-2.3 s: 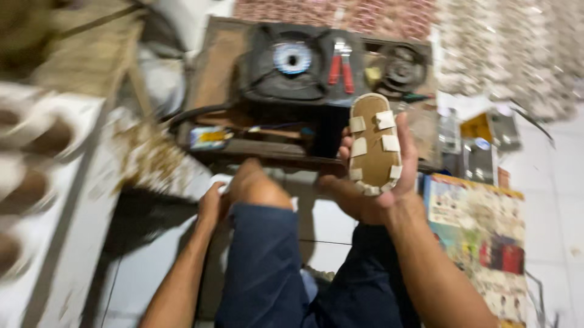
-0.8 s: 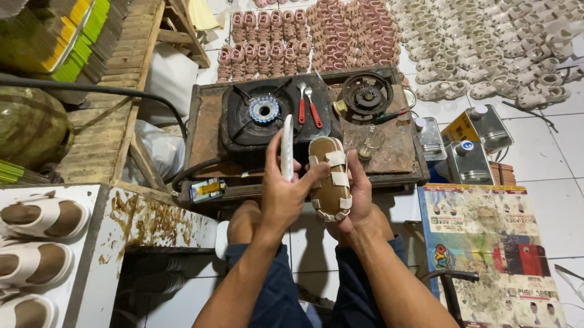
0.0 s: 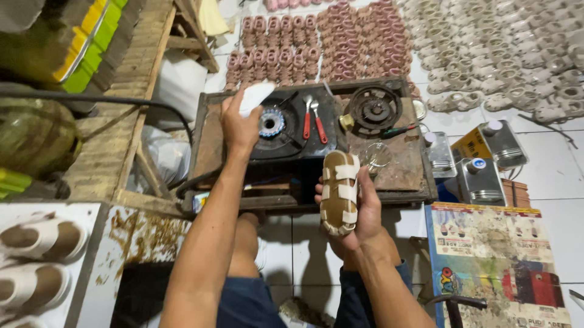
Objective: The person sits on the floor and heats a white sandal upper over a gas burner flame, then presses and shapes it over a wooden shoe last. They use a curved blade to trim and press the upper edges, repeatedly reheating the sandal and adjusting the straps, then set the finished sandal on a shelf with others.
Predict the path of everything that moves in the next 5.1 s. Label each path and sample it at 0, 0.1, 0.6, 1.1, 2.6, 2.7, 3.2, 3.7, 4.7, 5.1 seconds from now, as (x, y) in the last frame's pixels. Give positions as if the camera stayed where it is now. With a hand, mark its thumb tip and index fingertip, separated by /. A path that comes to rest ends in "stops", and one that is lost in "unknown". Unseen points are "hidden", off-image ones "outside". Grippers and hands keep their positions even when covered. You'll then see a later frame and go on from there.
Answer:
white sandal upper on wooden last: (339, 193) (342, 192) (339, 196) (343, 195) (248, 107) (231, 101) (237, 95) (296, 154) outside outside
white rubber sandal sole: (256, 97) (253, 100) (230, 110) (212, 95) (247, 198) (247, 200) (250, 199) (239, 190) (277, 310) (253, 310)
left hand: (264, 101)/(240, 77) (264, 101)/(239, 76) (230, 101)/(233, 93) (227, 87)/(198, 79) (246, 183)/(260, 175) (248, 183)/(262, 175) (251, 184)/(263, 176) (218, 177)/(235, 163) (256, 316)/(277, 275) (252, 290)/(252, 277)
right hand: (368, 168)/(333, 168) (369, 168)/(335, 167) (366, 170)/(331, 171) (371, 170)/(333, 172) (243, 113)/(251, 103) (230, 111)/(236, 97) (231, 99)/(242, 93) (295, 132)/(284, 135) outside/(327, 315) outside/(315, 301)

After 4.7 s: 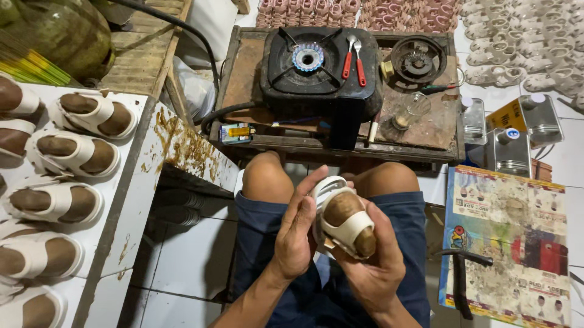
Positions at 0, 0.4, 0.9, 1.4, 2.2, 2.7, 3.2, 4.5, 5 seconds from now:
white sandal upper on wooden last: (348, 224) (377, 247) (364, 250) (354, 250) (364, 245) (371, 179) (289, 10) (373, 213) (337, 222)
white rubber sandal sole: (327, 191) (293, 204) (267, 205) (267, 205) (267, 205) (277, 202) (295, 133) (315, 201) (313, 200)
left hand: (304, 197)/(324, 169) (293, 187)/(291, 179) (321, 207)/(330, 202) (325, 216)/(319, 214) (332, 235)/(329, 210) (281, 207)/(276, 192) (301, 134)/(308, 122) (287, 176)/(313, 154) (300, 205)/(319, 178)
right hand: (329, 247)/(370, 206) (404, 232)/(353, 203) (386, 232)/(336, 218) (375, 236)/(333, 226) (384, 227)/(348, 212) (390, 155)/(365, 152) (279, 10)/(291, 1) (366, 228)/(380, 190) (323, 246)/(357, 201)

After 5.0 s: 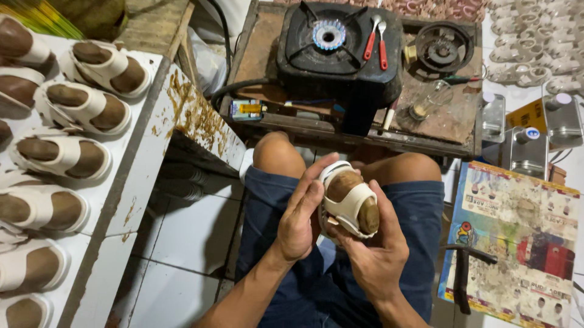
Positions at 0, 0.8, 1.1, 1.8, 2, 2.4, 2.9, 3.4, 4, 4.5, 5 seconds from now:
white sandal upper on wooden last: (351, 203) (343, 221) (330, 243) (327, 246) (327, 246) (330, 244) (333, 253) (340, 287) (354, 325) (335, 317) (334, 315)
white rubber sandal sole: (331, 176) (326, 188) (319, 209) (313, 213) (312, 212) (309, 213) (306, 226) (341, 241) (351, 288) (332, 274) (329, 275)
left hand: (316, 181)/(336, 156) (307, 197)/(332, 174) (293, 220)/(322, 194) (289, 224)/(316, 199) (288, 225)/(316, 200) (290, 225)/(315, 200) (292, 241)/(316, 210) (316, 245)/(342, 237) (333, 303)/(358, 283) (313, 283)/(331, 282) (309, 285)/(330, 289)
right hand: (335, 227)/(374, 183) (322, 243)/(364, 204) (309, 262)/(352, 227) (305, 265)/(346, 229) (305, 264)/(346, 227) (311, 264)/(346, 221) (312, 274)/(347, 230) (352, 293)/(345, 276) outside/(378, 296) (339, 317)/(355, 283) (337, 316)/(351, 283)

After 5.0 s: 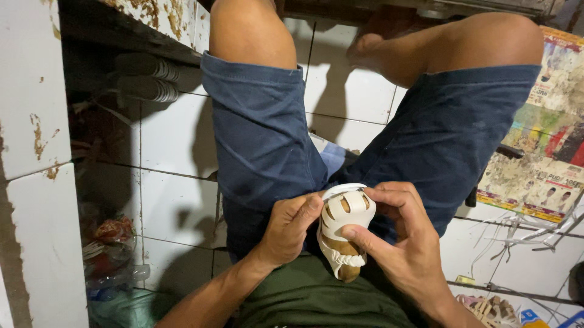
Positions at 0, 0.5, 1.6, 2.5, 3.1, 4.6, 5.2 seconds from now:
white sandal upper on wooden last: (345, 230) (349, 225) (367, 74) outside (360, 121) (395, 208) (357, 148)
white rubber sandal sole: (341, 190) (351, 181) (404, 70) (399, 23) (396, 117) (408, 155) (389, 142)
dark cobbler's hammer with curved head: (493, 159) (493, 159) (493, 159) (493, 159) (493, 159) (493, 159) (505, 154)
left hand: (316, 199)/(339, 199) (339, 215)/(347, 176) (392, 81)/(390, 3) (426, 29)/outside (369, 119)/(360, 50) (425, 220)/(418, 170) (357, 131)/(373, 83)
right hand: (349, 232)/(368, 196) (363, 226)/(371, 164) (355, 150)/(389, 90) (434, 34)/outside (361, 177)/(363, 129) (453, 137)/(488, 95) (481, 138)/(492, 128)

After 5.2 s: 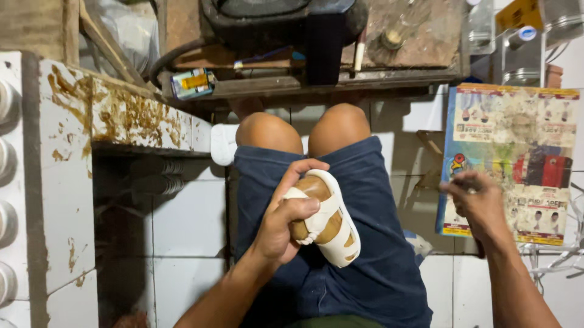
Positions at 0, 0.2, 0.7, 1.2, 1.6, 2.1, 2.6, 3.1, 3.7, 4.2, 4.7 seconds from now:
white sandal upper on wooden last: (319, 220) (320, 216) (318, 208) (317, 209) (320, 212) (321, 210) (345, 272) (340, 219) (329, 213) (326, 209) (324, 203)
white rubber sandal sole: (343, 211) (345, 208) (339, 200) (342, 205) (346, 208) (344, 204) (391, 259) (359, 205) (354, 202) (351, 198) (351, 192)
dark cobbler's hammer with curved head: (471, 193) (427, 170) (361, 133) (389, 172) (405, 203) (421, 231) (495, 231) (399, 137) (377, 105) (390, 157) (397, 176)
left hand: (314, 209)/(323, 167) (309, 198)/(327, 165) (308, 194)/(327, 168) (303, 193)/(327, 166) (303, 195)/(323, 165) (291, 182)/(311, 159) (320, 244)/(356, 222) (357, 236)/(346, 200) (340, 206)/(342, 191) (327, 182)/(339, 185) (323, 177)/(340, 184)
right hand: (447, 182)/(454, 170) (429, 179)/(399, 170) (367, 197)/(352, 186) (380, 227)/(361, 216) (388, 245)/(367, 233) (403, 256)/(376, 241) (443, 230)/(400, 219) (396, 193)/(370, 189) (386, 185)/(362, 179) (386, 215)/(368, 201) (386, 227)/(368, 215)

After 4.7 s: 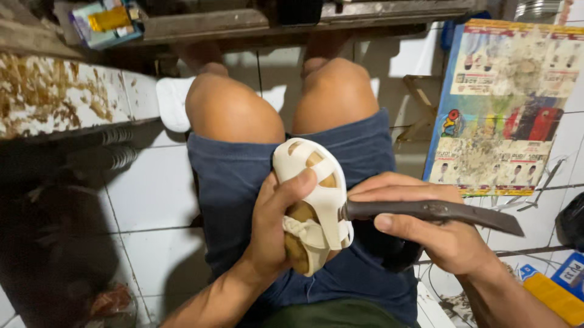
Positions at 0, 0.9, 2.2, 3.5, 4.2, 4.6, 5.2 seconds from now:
white sandal upper on wooden last: (308, 205) (304, 196) (310, 201) (331, 197) (342, 211) (279, 195) (277, 147)
white rubber sandal sole: (342, 190) (338, 179) (341, 174) (355, 185) (355, 194) (319, 170) (311, 130)
dark cobbler's hammer with curved head: (429, 212) (428, 240) (433, 185) (457, 167) (452, 153) (472, 162) (415, 236)
left hand: (306, 173)/(327, 176) (308, 176)/(318, 165) (321, 188)/(321, 168) (352, 215)/(337, 191) (358, 231)/(341, 193) (272, 245)/(216, 128) (289, 139)/(246, 102)
right hand: (383, 225)/(360, 206) (372, 233)/(358, 206) (392, 197)/(368, 178) (400, 198)/(374, 181) (397, 194)/(367, 180) (452, 156)/(407, 142) (385, 223)/(366, 183)

